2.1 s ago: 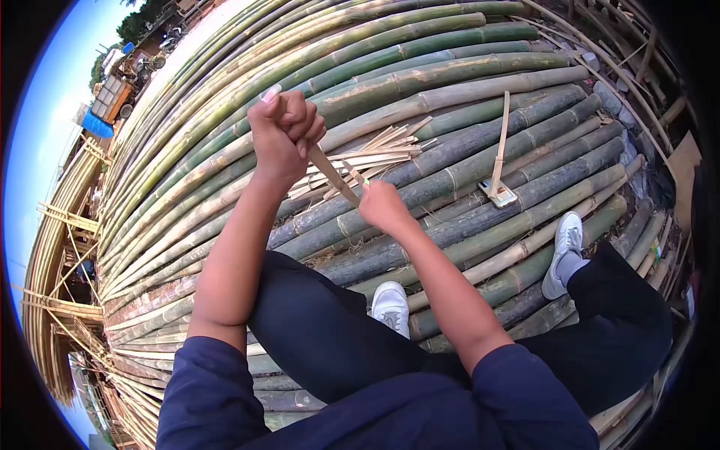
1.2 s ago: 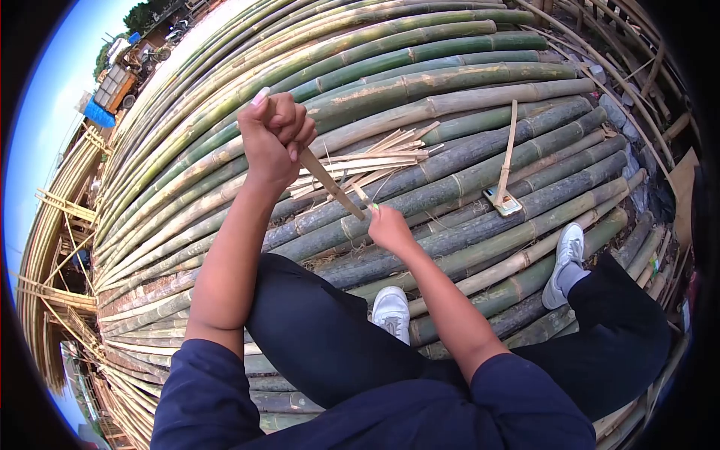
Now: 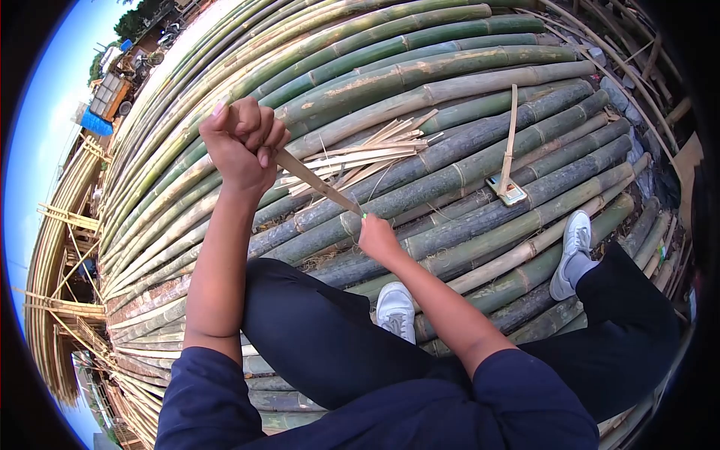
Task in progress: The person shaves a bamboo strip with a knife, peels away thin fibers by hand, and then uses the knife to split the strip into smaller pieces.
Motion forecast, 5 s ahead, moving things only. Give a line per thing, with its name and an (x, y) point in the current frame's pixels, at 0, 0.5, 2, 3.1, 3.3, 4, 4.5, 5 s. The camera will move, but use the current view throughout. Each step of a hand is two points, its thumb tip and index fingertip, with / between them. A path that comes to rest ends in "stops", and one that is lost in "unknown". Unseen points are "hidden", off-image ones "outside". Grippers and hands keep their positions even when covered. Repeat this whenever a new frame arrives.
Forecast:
flat bamboo strip: (290, 164) (289, 172) (349, 226) (323, 162) (286, 150) (307, 159) (318, 168) (307, 167)
knife with green handle: (364, 217) (365, 225) (424, 184) (418, 186) (421, 186) (408, 181) (382, 181) (401, 170)
left hand: (219, 97)/(238, 138) (220, 106)/(238, 150) (274, 164)/(289, 208) (226, 102)/(238, 142) (196, 109)/(216, 146) (228, 103)/(239, 145) (248, 106)/(255, 152) (235, 109)/(245, 155)
right hand: (361, 221)/(365, 227) (365, 230)/(367, 233) (422, 182)/(426, 196) (421, 184)/(420, 201) (423, 183)/(422, 200) (410, 181)/(411, 197) (387, 181)/(390, 203) (405, 168)/(407, 190)

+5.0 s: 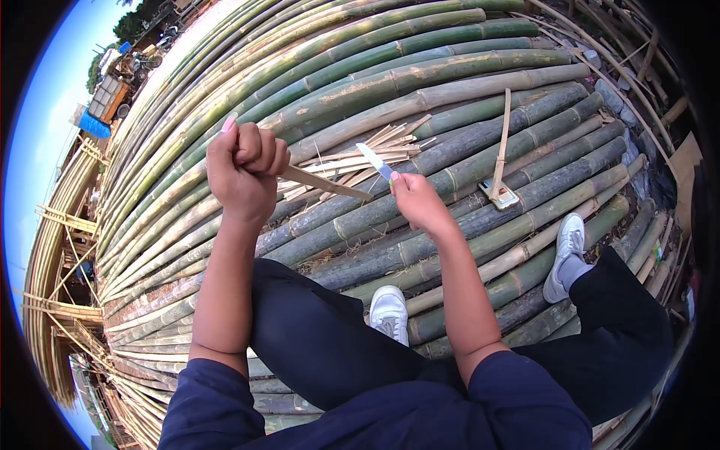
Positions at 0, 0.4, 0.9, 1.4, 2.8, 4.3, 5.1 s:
flat bamboo strip: (296, 174) (293, 177) (298, 160) (308, 151) (306, 148) (301, 149) (298, 150)
knife with green handle: (390, 175) (384, 182) (344, 188) (356, 179) (352, 188) (363, 209) (357, 201)
left hand: (228, 120)/(237, 163) (225, 115)/(242, 160) (239, 98)/(265, 141) (294, 99)/(295, 135) (257, 115)/(294, 136) (248, 109)/(285, 127) (245, 110)/(282, 128)
right hand: (394, 174)/(397, 195) (386, 180)/(390, 201) (348, 190)/(352, 206) (360, 183)/(363, 204) (349, 191)/(353, 204) (361, 208)/(363, 214) (356, 203)/(359, 211)

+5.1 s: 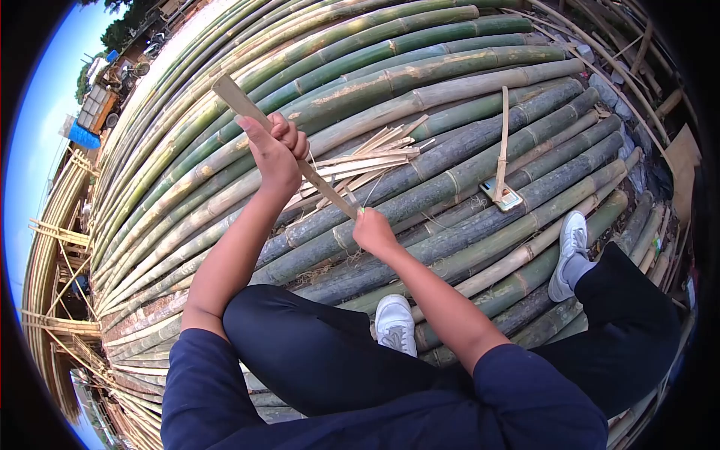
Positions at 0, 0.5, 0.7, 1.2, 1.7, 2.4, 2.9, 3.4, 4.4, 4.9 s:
flat bamboo strip: (298, 161) (300, 162) (300, 163) (296, 159) (305, 156) (325, 161) (327, 149) (322, 157) (317, 195) (373, 240)
knife with green handle: (359, 209) (360, 221) (367, 219) (357, 220) (380, 209) (410, 202) (373, 208) (385, 221) (399, 203) (406, 225)
right hand: (358, 212)/(361, 220) (358, 222)/(360, 229) (367, 220)/(371, 229) (356, 223)/(358, 233) (377, 207)/(377, 219) (408, 198)/(404, 215) (373, 206)/(371, 218) (386, 218)/(391, 234) (388, 225)/(386, 219) (400, 238)/(404, 237)

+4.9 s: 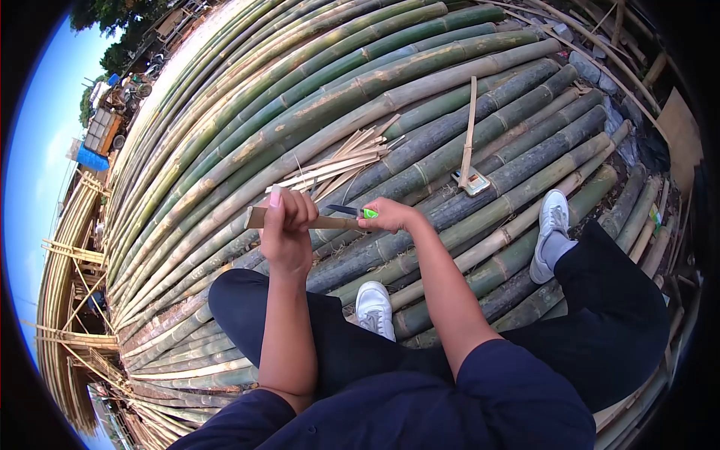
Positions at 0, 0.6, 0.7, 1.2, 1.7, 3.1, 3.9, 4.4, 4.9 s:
flat bamboo strip: (316, 222) (319, 220) (322, 219) (321, 223) (302, 208) (278, 216) (258, 166) (251, 169) (271, 173)
knife with green handle: (363, 213) (366, 207) (361, 206) (355, 209) (349, 202) (388, 208) (360, 188) (327, 191) (346, 208)
left hand: (273, 196)/(284, 221) (283, 188)/(291, 211) (289, 185)/(296, 207) (268, 194)/(287, 223) (254, 172)/(267, 198) (221, 177)/(234, 204) (200, 119)/(206, 147) (192, 135)/(216, 164) (259, 136)/(258, 168)
right hand: (358, 224)/(364, 224) (359, 224)/(359, 221) (353, 222)/(354, 219) (347, 228)/(351, 224) (350, 196)/(356, 215) (388, 200)/(394, 219) (362, 183)/(369, 201) (329, 190)/(336, 210) (345, 204)/(351, 215)

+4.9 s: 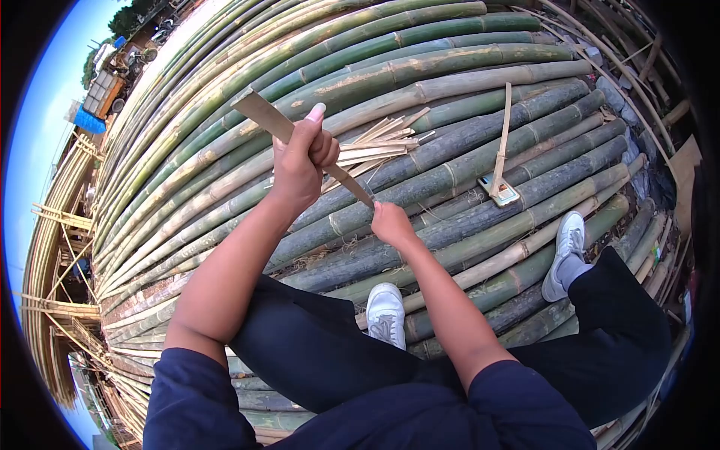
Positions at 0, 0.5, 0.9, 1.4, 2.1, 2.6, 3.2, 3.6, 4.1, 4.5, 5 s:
flat bamboo strip: (317, 160) (334, 170) (333, 163) (335, 157) (366, 172) (361, 174) (359, 180) (361, 180) (366, 183) (363, 185) (362, 189)
knife with green handle: (375, 204) (406, 184) (393, 211) (381, 192) (381, 201) (380, 205) (381, 211) stops
left hand: (308, 109)/(300, 151) (324, 118)/(307, 156) (283, 92)/(295, 111) (317, 111)/(334, 115) (352, 153)/(348, 148) (340, 155)/(340, 153) (330, 156)/(339, 151) (326, 149)/(330, 146) (296, 114)/(296, 116) (317, 118)/(320, 115) (311, 117)/(312, 118)
right hand: (375, 200)/(378, 212) (393, 186)/(399, 195) (380, 222)/(388, 230) (363, 201)/(372, 197) (369, 212)/(366, 220) (370, 218)/(367, 225) (374, 224)/(373, 236) stops

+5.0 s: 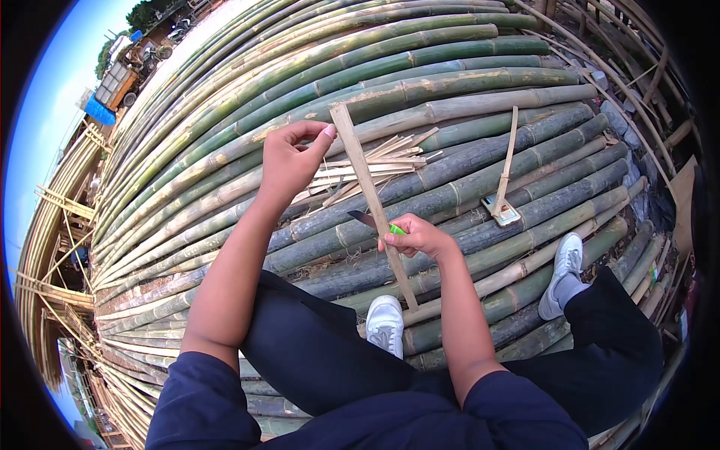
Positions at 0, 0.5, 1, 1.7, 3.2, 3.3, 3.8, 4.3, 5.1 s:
flat bamboo strip: (374, 201) (372, 208) (368, 217) (368, 212) (367, 202) (370, 199) (365, 190) (342, 146) (343, 146)
knife with green handle: (391, 228) (391, 230) (393, 230) (398, 230) (409, 197) (409, 205) (404, 201) (424, 194) (424, 184)
left hand: (331, 131)/(332, 131) (314, 123)/(313, 126) (316, 153)/(318, 151) (309, 135)/(308, 134) (349, 136)/(350, 174) (357, 134)/(356, 172) (364, 111)/(341, 145) (319, 80)/(302, 115) (339, 62)/(324, 91)
right hand: (384, 239)/(385, 249) (384, 241)/(385, 251) (383, 242)/(388, 249) (388, 241)/(393, 247) (407, 200)/(403, 211) (412, 197)/(404, 211) (409, 197)/(403, 214) (430, 188)/(424, 205) (430, 177)/(421, 197)

